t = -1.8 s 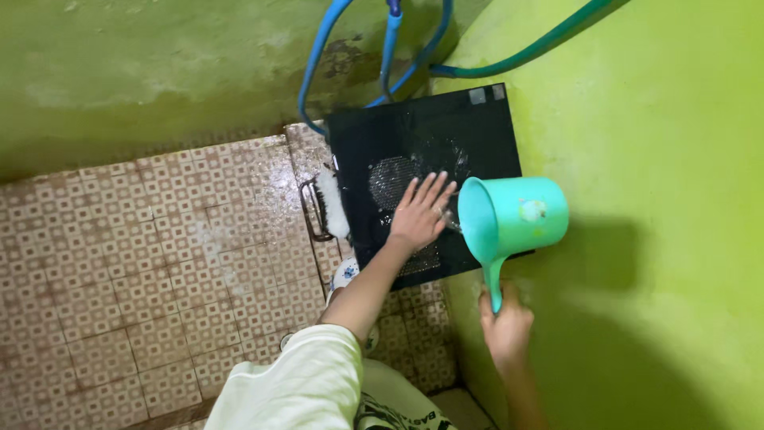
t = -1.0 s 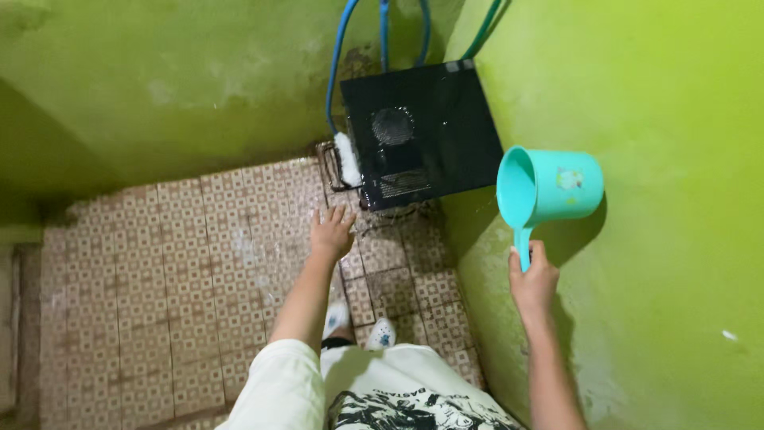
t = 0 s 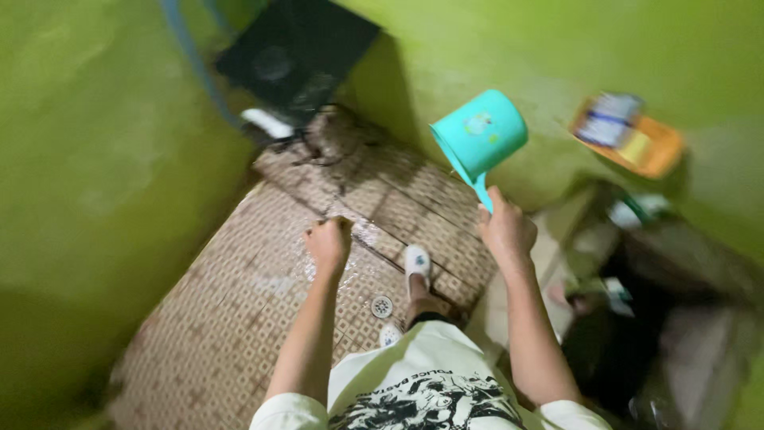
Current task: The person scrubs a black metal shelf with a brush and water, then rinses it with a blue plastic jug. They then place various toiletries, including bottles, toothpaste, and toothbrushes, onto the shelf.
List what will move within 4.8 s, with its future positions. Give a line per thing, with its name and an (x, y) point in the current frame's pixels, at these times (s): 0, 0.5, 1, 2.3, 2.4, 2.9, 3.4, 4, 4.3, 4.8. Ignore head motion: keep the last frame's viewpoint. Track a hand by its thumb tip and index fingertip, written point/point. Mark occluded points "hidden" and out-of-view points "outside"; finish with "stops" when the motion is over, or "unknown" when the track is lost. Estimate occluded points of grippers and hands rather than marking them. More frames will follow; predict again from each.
turquoise plastic water dipper: (481, 134) outside (601, 319) stops
brown pump bottle: hidden (621, 411) (621, 411) (635, 361) (650, 351) (537, 276) (399, 173) outside outside outside
left hand: (348, 223)/(347, 222) (470, 275)/(463, 274) (526, 313)/(520, 310) (493, 317)/(486, 312) (488, 317)/(481, 311) (396, 293)/(390, 287) (304, 243)/(300, 240) (288, 146)/(286, 147) (253, 137)/(253, 137) (209, 92)/(210, 89)
right hand: (482, 206)/(492, 200) outside (741, 381)/(738, 378) (649, 376)/(671, 362) (665, 366)/(686, 347) (566, 274)/(581, 253) (414, 161)/(423, 126) (346, 1)/outside outside outside

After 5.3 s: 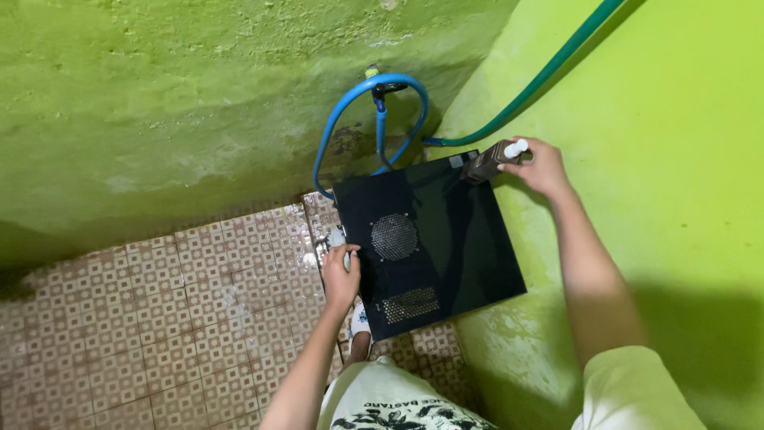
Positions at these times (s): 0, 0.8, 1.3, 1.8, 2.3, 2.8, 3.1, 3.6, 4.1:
brown pump bottle: (491, 162) (495, 145) (479, 163) stops
left hand: (353, 254)/(356, 249) (358, 248)/(361, 243) (390, 285)/(382, 265) (508, 405)/(512, 379) outside outside outside outside outside
right hand: (501, 169)/(511, 140) (519, 168)/(533, 117) (514, 329)/(517, 308) outside outside outside outside outside outside

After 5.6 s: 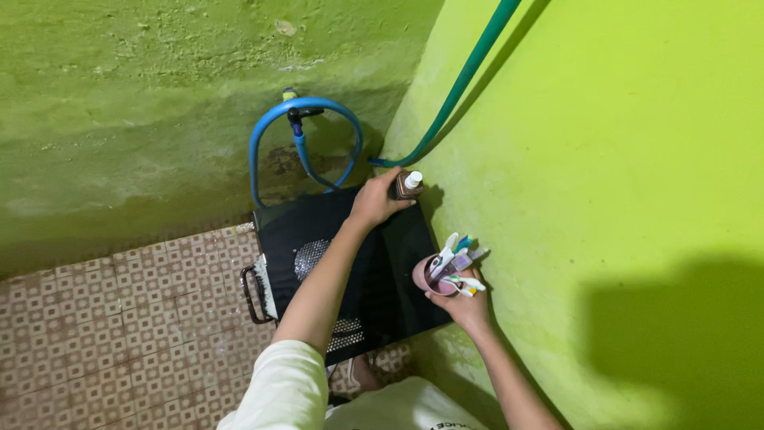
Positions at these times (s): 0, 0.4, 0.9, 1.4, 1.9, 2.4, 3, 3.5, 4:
brown pump bottle: (403, 188) (401, 175) (397, 216) stops
pink cup of toothbrushes: (439, 274) (438, 282) (441, 295) (426, 326) stops
left hand: (412, 203)/(401, 168) (413, 195)/(401, 159) (363, 285)/(361, 271) (414, 400)/(415, 395) outside outside outside outside outside
right hand: (428, 295)/(449, 262) (427, 303)/(450, 266) (431, 317)/(456, 274) (457, 373)/(485, 346) outside outside outside outside outside

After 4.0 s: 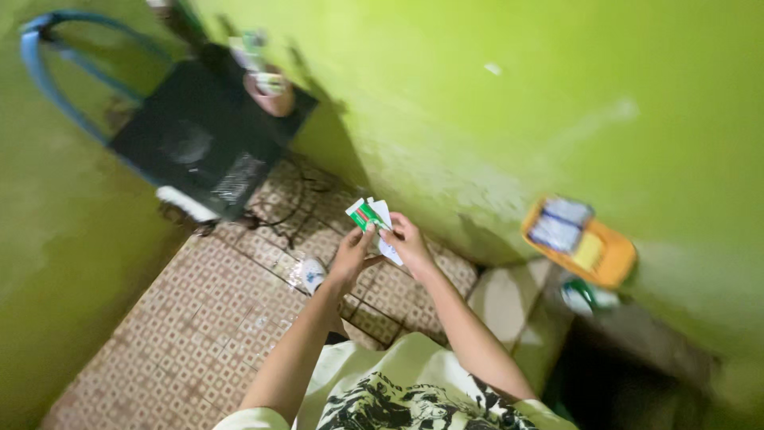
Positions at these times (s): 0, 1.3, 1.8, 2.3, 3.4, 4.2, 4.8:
green and white toothpaste tube: (371, 223) (229, 119) (220, 110) (213, 107) (225, 101) stops
white spouted sachet: (382, 215) (198, 102) (180, 77) (165, 69) hidden hidden (175, 62)
clear bottle with reddish contents: hidden hidden hidden hidden hidden outside (442, 258)
left hand: (371, 228)/(377, 227) (214, 112)/(211, 116) (197, 91)/(180, 90) (200, 101)/(182, 88) (489, 274)/(491, 271) (533, 384)/(541, 383) (405, 208)/(409, 203)
right hand: (384, 234)/(387, 221) (267, 151)/(262, 134) (263, 147)/(257, 127) (262, 152)/(254, 126) (502, 305)/(513, 289) outside (434, 276)/(457, 249)

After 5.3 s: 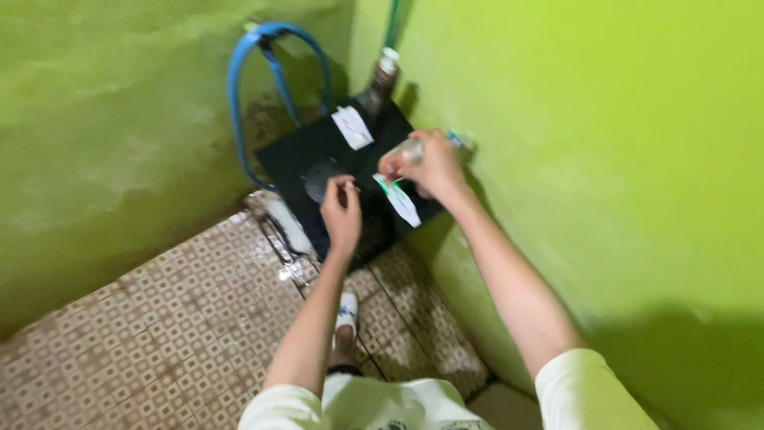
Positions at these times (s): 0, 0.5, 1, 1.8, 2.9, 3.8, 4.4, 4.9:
clear bottle with reddish contents: (400, 159) (409, 133) (401, 120) hidden hidden (359, 85) stops
pink cosmetic tube: outside outside outside outside outside (556, 370) (399, 174) (351, 121)
small whitish bottle: hidden hidden hidden hidden hidden (502, 334) (346, 192) (294, 177)
slim yellow bottle: hidden hidden hidden hidden hidden (511, 330) (341, 183) (286, 171)
left hand: (350, 182)/(352, 181) (332, 170)/(335, 168) (363, 148)/(365, 146) (597, 400)/(603, 396) outside (517, 347)/(520, 333) (348, 186)/(342, 178) (291, 172)/(280, 167)
right hand: (400, 172)/(413, 139) (401, 132)/(412, 108) (396, 123)/(410, 79) outside outside (594, 393)/(599, 387) (411, 169)/(414, 151) (353, 105)/(347, 103)

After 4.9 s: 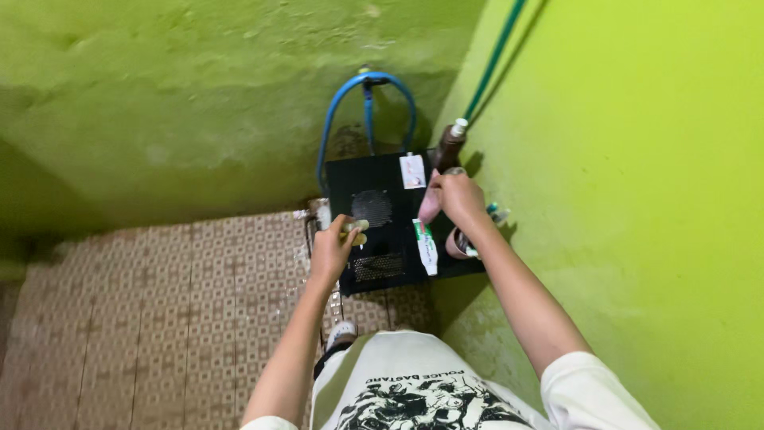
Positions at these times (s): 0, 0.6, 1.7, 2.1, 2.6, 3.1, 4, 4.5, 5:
pink cosmetic tube: (430, 201) (415, 176) (407, 151) stops
small whitish bottle: (359, 233) (362, 199) (458, 161) (453, 192) (453, 191) (441, 177) stops
slim yellow bottle: (355, 226) (356, 193) (390, 146) (383, 166) (389, 164) (423, 152) (452, 199) stops
left hand: (359, 228)/(351, 220) (362, 196)/(356, 189) (398, 147)/(389, 136) (383, 168)/(380, 159) (393, 166)/(393, 161) (430, 162)/(419, 132) (381, 162)/(376, 156) (380, 165)/(376, 160) (375, 171)/(372, 166)
right hand: (437, 190)/(433, 186) (423, 172)/(419, 168) (455, 164)/(461, 153) (457, 189)/(458, 181) (455, 191)/(454, 177) (426, 156)/(425, 145) (465, 190)/(461, 193) (464, 187)/(460, 190) (471, 189)/(469, 191)

